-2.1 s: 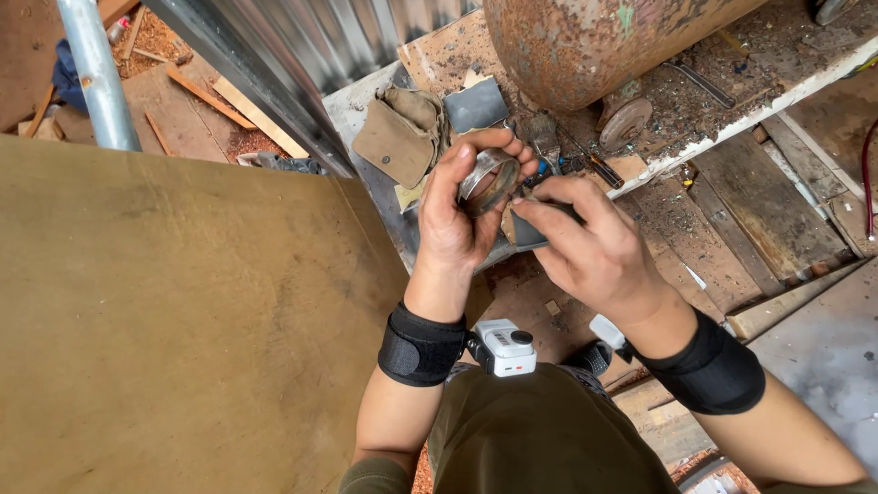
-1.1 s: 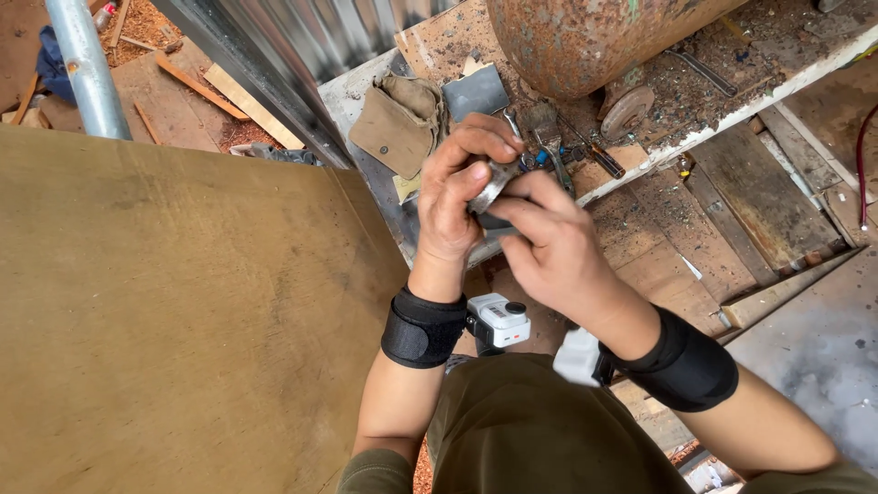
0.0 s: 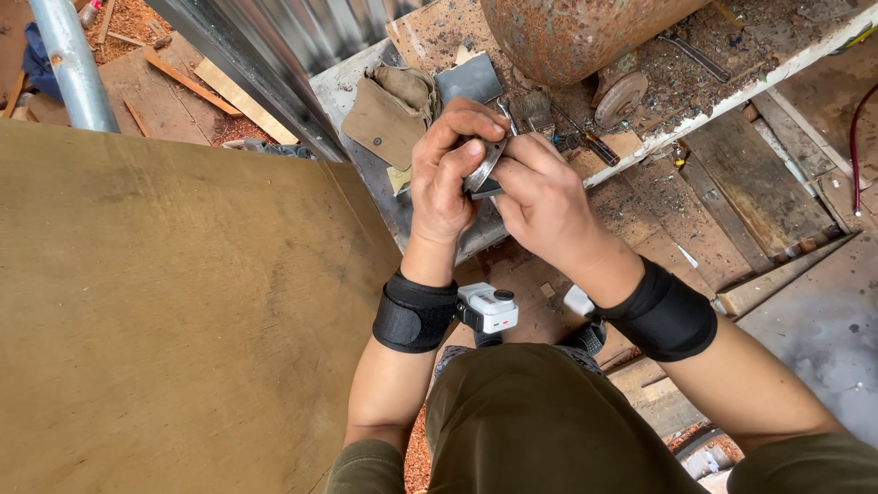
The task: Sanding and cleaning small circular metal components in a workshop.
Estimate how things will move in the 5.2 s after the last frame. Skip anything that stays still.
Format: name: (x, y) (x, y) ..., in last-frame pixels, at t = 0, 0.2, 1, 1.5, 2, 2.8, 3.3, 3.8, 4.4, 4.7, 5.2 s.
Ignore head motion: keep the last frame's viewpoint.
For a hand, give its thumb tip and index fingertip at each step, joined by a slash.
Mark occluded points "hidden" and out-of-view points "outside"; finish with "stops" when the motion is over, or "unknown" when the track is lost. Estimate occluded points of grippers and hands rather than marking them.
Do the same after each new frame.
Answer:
silver metal bezel ring: (486, 163) (480, 166) (475, 159) (433, 169) (452, 221) hidden hidden hidden hidden hidden hidden
folded gray sandpaper with yellow backing: (487, 188) (492, 198) (487, 174) (526, 163) (518, 201) (436, 198) (449, 198) (448, 197) (449, 199) (454, 200) (438, 186)
left hand: (472, 147)/(492, 137) (466, 151)/(489, 140) (460, 146)/(483, 132) (411, 157)/(441, 140) (462, 221)/(442, 221) (451, 217)/(448, 210) (458, 237)/(459, 232) (463, 237)/(460, 225) (460, 230)/(461, 229) (460, 231)/(463, 234) (456, 226)/(457, 224)
right hand: (502, 186)/(485, 166) (495, 200)/(478, 179) (511, 174)/(491, 153) (518, 169)/(496, 167) (514, 209)/(512, 198) (444, 215)/(431, 189) (451, 227)/(433, 209) (446, 223)/(434, 209) (451, 225)/(436, 209) (453, 226)/(440, 209) (439, 213)/(426, 196)

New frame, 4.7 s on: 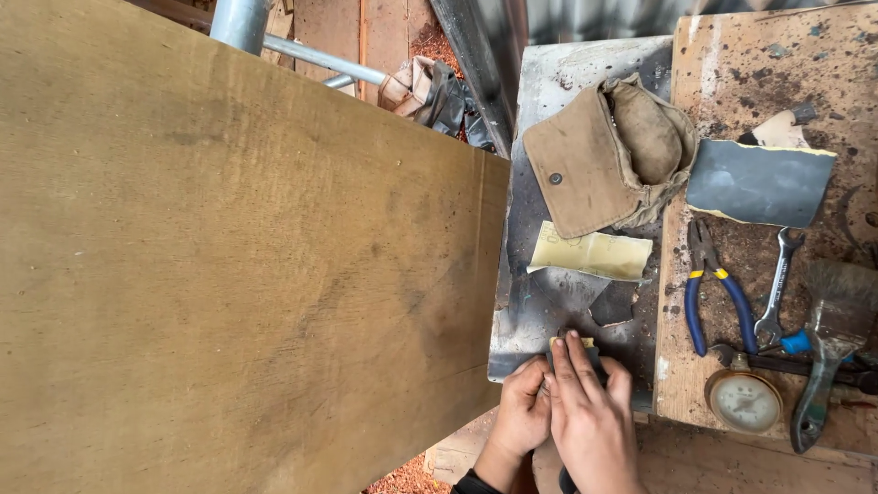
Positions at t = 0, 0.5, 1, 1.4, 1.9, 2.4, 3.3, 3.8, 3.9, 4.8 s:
silver metal bezel ring: hidden hidden (567, 318) (554, 313) (551, 309) (549, 306) (549, 310) (549, 306) stops
folded gray sandpaper with yellow backing: (586, 355) (589, 329) (585, 334) (573, 315) (558, 289) (565, 297) (556, 294) (557, 289) (561, 293) (603, 327)
left hand: (555, 375)/(555, 379) (556, 370)/(561, 367) (556, 348)/(558, 339) (548, 340)/(552, 329) (547, 339)/(547, 330) (548, 339)/(547, 325) (552, 337)/(549, 325) (554, 337)/(551, 325) (555, 337)/(554, 327) (527, 284)/(554, 289)
right hand: (554, 382)/(560, 345) (554, 357)/(561, 322) (555, 350)/(561, 320) (544, 336)/(549, 307) (533, 313)/(541, 289) (532, 312)/(541, 291) (527, 305)/(532, 289) (531, 306)/(535, 292) (529, 294)/(535, 285) (594, 346)/(598, 318)

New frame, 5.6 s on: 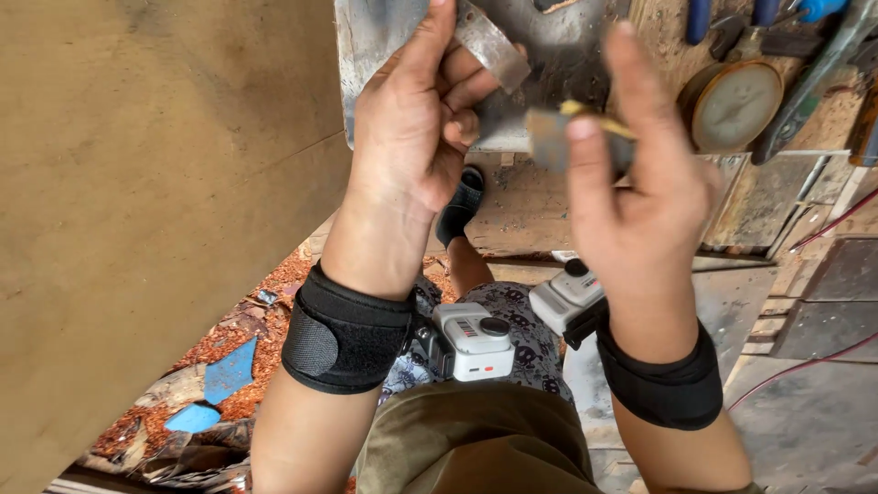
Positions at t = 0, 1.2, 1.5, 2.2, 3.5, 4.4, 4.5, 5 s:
silver metal bezel ring: (487, 45) outside (504, 30) (482, 81) (494, 54) (420, 65) (410, 66) (357, 74)
folded gray sandpaper with yellow backing: (573, 139) (589, 55) stops
green-handled paintbrush: (816, 75) (816, 75) (809, 87) (793, 147) (550, 214) (633, 188) (567, 158) (524, 206)
left hand: outside/(471, 26) (432, 21)/outside (416, 57)/(485, 11) (286, 63)/(488, 31) (448, 43)/(501, 50) (374, 47)/(393, 66) (359, 54)/(378, 74) (361, 79)/(377, 84)
right hand: (592, 130)/(621, 66) (732, 81)/(791, 47) (833, 96)/(872, 87) (696, 200)/(760, 140) (546, 235)/(557, 190) (607, 227)/(638, 179) (561, 197)/(584, 156) (520, 227)/(512, 190)

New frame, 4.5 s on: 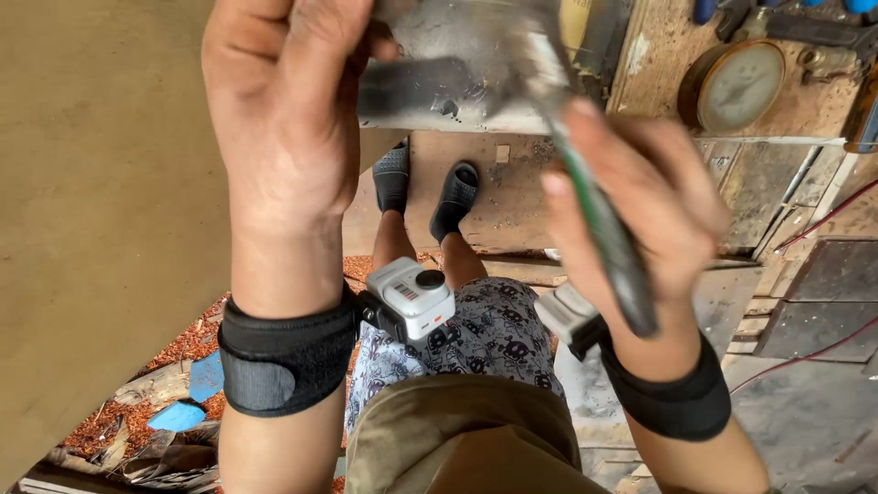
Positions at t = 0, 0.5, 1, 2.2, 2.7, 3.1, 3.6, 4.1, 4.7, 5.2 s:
silver metal bezel ring: (404, 7) (342, 7) (486, 32) (498, 0) outside (488, 16) (474, 43) (444, 46) outside outside
green-handled paintbrush: (565, 123) (519, 177) (616, 161) (676, 176) (689, 182) (672, 166) (683, 136) (710, 131) outside (854, 115)
left hand: outside/(366, 13) (347, 14)/(364, 25) outside/(463, 32) (473, 85)/(480, 57) (482, 62)/outside (458, 67)/outside (467, 93)/(452, 10) (427, 97)/(429, 87) outside (459, 30)/outside
right hand: (559, 162)/(585, 114) (515, 200)/(507, 158) (596, 224)/(627, 172) (662, 207)/(685, 168) (673, 222)/(702, 174) (659, 203)/(687, 152) (671, 193)/(694, 151) (665, 178)/(716, 130) outside (852, 134)/(858, 71)

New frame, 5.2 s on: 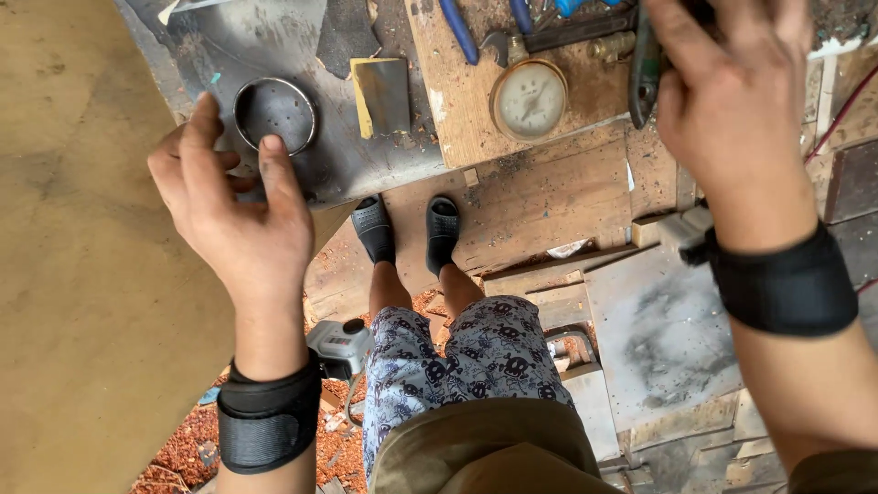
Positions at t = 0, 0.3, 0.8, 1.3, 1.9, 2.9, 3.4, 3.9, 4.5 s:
green-handled paintbrush: (645, 62) (628, 12) stops
cloudy round gauge lens: (531, 100) (531, 100) (523, 107) (519, 84) (442, 139) (254, 146) (201, 32) (207, 36) (207, 36)
thin amber gasket ring: hidden hidden (456, 55) (456, 55) (456, 55) (456, 55) (456, 55) (548, 70) (582, 35)
left hand: (261, 143)/(220, 101) (408, 181)/(375, 141) (450, 203)/(428, 158) (535, 159)/(490, 82) (457, 206)/(393, 114) (230, 145)/(243, 151) (161, 39)/(159, 28) (176, 33)/(163, 17) (331, 142)/(229, 31)
right hand: (682, 67)/(646, 14) (509, 151)/(553, 54) (518, 134)/(538, 81) (555, 98)/(552, 79) (498, 124)/(496, 114) (346, 142)/(352, 108) (369, 112)/(381, 58) (571, 126)/(574, 106) (618, 104)/(617, 107)

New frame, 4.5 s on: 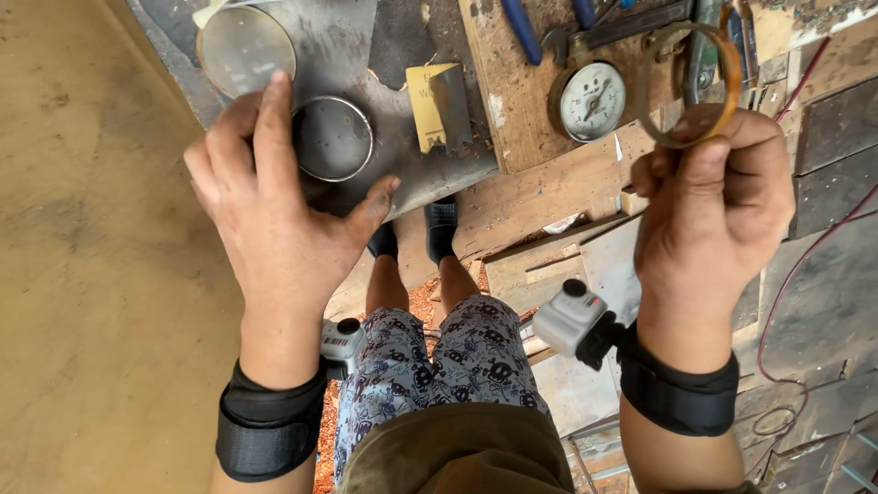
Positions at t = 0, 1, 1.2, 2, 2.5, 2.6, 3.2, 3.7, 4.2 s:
folded gray sandpaper with yellow backing: (439, 107) (439, 107) (439, 107) (439, 107) (439, 107) (439, 107) (459, 135) (652, 127) (749, 163)
thin amber gasket ring: (690, 85) (339, 217) (346, 207) (265, 102) (278, 99) (271, 77) stops
left hand: (387, 181)/(288, 82) (379, 234)/(319, 172) (340, 225)/(287, 155) (322, 144)/(225, 96) (320, 144)/(218, 76) (316, 141)/(214, 74) (298, 138)/(202, 78) (414, 218)/(373, 175) (615, 182)/(604, 89)
right hand: (709, 144)/(699, 140) (395, 236)/(396, 229) (393, 232)/(393, 224) (462, 204)/(470, 193) (497, 176)/(497, 165) (491, 163)/(499, 154) (480, 139)/(490, 131) (652, 165)/(686, 131) (743, 159)/(743, 161)

